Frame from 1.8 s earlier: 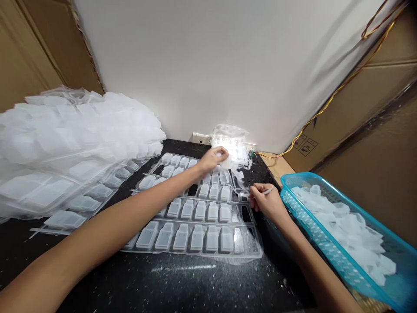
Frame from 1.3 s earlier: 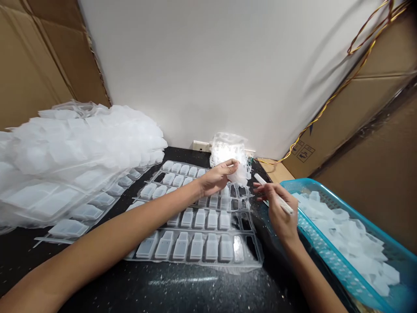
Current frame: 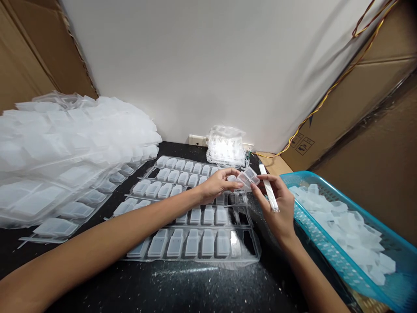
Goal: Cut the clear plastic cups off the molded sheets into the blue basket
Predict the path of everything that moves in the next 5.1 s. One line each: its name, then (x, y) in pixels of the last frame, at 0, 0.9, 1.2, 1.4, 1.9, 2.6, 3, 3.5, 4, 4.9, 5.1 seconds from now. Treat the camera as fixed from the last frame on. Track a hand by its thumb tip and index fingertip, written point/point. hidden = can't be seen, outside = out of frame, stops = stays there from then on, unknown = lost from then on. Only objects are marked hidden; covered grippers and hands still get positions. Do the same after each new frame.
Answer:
white craft knife: (268, 188) (271, 187) (266, 188) (275, 187) (263, 190) (274, 185) (269, 187) (274, 186) (324, 185) (320, 193) (289, 191)
left hand: (246, 187)/(243, 179) (245, 194)/(242, 178) (244, 195)/(242, 176) (245, 197)/(243, 177) (244, 205)/(246, 175) (244, 204)/(243, 166) (244, 204)/(244, 165) (243, 196)/(246, 171) (244, 223)/(241, 216) (262, 165)/(267, 163) (241, 177)/(243, 171)
right hand: (253, 186)/(257, 180) (255, 184)/(259, 182) (250, 187)/(255, 183) (260, 182)/(264, 181) (250, 189)/(252, 185) (260, 181)/(264, 180) (256, 184)/(260, 181) (260, 181)/(264, 180) (313, 183)/(316, 175) (322, 176)/(307, 168) (275, 173)/(271, 181)

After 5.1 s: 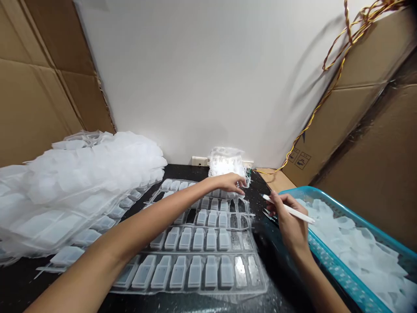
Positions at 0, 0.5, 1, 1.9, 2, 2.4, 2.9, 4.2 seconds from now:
white craft knife: (289, 210) (265, 206) (264, 204) (262, 206) (261, 206) (262, 206) (263, 206) (258, 192)
clear plastic cup: hidden (241, 196) (241, 195) (235, 171) (236, 170) (243, 168) (239, 179) (232, 179)
left hand: (243, 196)/(245, 189) (241, 194)/(244, 192) (243, 197)/(245, 197) (237, 163)/(237, 167) (237, 162)/(236, 165) (249, 157)/(247, 162) (243, 186)/(241, 182) (238, 184)/(235, 177)
right hand: (273, 192)/(271, 199) (250, 197)/(257, 204) (250, 195)/(257, 203) (251, 201)/(257, 207) (251, 201)/(257, 208) (251, 202)/(257, 208) (249, 198)/(255, 204) (244, 185)/(245, 187)

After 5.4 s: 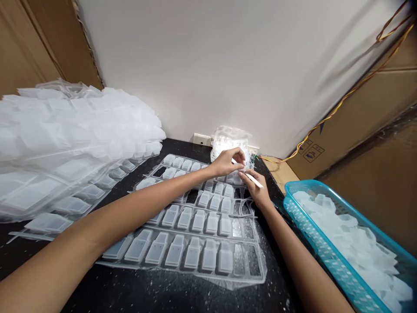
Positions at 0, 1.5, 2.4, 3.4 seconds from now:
white craft knife: (249, 176) hidden (258, 180) hidden
clear plastic cup: (238, 163) (238, 154) (243, 166) (251, 208)
left hand: (242, 167)/(243, 161) (243, 158)/(242, 153) (249, 169)/(246, 162) (257, 216)/(274, 218)

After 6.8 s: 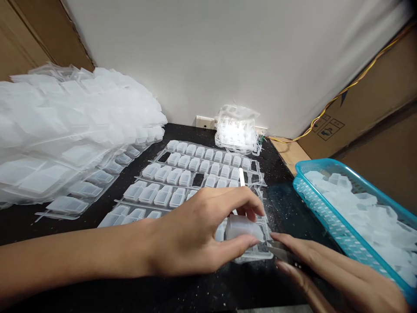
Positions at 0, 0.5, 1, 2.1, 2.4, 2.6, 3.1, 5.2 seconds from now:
black-handled cutting pliers: (287, 255) (283, 255) (282, 255) (285, 253) (285, 254) (285, 253) (284, 255) (279, 219)
clear plastic cup: (244, 230) (244, 230) (243, 231) (240, 226) (241, 226) (242, 227) (242, 228) (223, 184)
left hand: (254, 238)/(264, 222) (251, 238)/(263, 222) (251, 238)/(260, 221) (255, 234)/(256, 215) (251, 234)/(259, 219) (252, 237)/(262, 222) (253, 237)/(263, 225) (238, 193)/(236, 192)
right hand: (289, 260)/(274, 242) (284, 257)/(269, 242) (282, 257)/(268, 245) (283, 259)/(270, 238) (279, 257)/(266, 239) (276, 255)/(264, 240) (277, 259)/(264, 241) unknown

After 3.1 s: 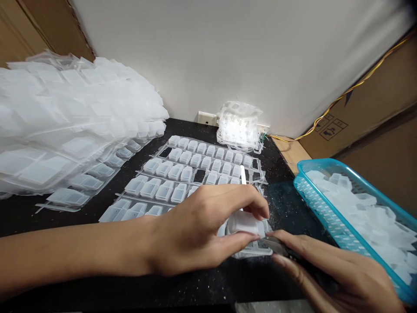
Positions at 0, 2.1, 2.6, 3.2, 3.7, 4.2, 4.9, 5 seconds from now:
white craft knife: (243, 177) (243, 177) (243, 177) (243, 177) (285, 159) (276, 161) stops
black-handled cutting pliers: (287, 251) (281, 216) hidden hidden hidden hidden hidden hidden
clear plastic cup: (246, 224) (225, 180) hidden hidden hidden hidden hidden hidden
clear plastic cup: hidden hidden hidden hidden (246, 161) (246, 162) (240, 141) (236, 137)
left hand: (256, 233)/(267, 222) (240, 189)/(238, 189) (242, 155)/(246, 156) (244, 146)/(251, 145) (247, 151)/(251, 150) (248, 164)/(251, 165) (251, 143)/(246, 145) (249, 136)/(244, 138)

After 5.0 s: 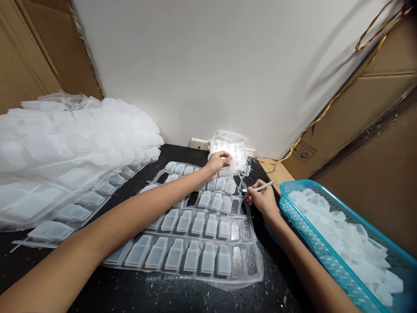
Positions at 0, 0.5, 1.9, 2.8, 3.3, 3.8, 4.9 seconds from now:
white craft knife: (259, 188) (270, 185) (262, 187) (261, 187) (266, 185) (265, 189) (262, 188)
clear plastic cup: (226, 162) hidden hidden (219, 138) (232, 158) (239, 167) hidden
left hand: (237, 161)/(233, 163) (239, 187)/(243, 185) (237, 187)/(241, 188) (218, 132)/(218, 135) (229, 156)/(229, 152) (236, 165)/(236, 161) (229, 184)/(233, 179)
right hand: (247, 190)/(253, 190) (256, 186)/(259, 188) (249, 188)/(255, 189) (250, 190)/(255, 190) (252, 181)/(253, 183) (255, 177)/(249, 176) (247, 180)/(253, 181)

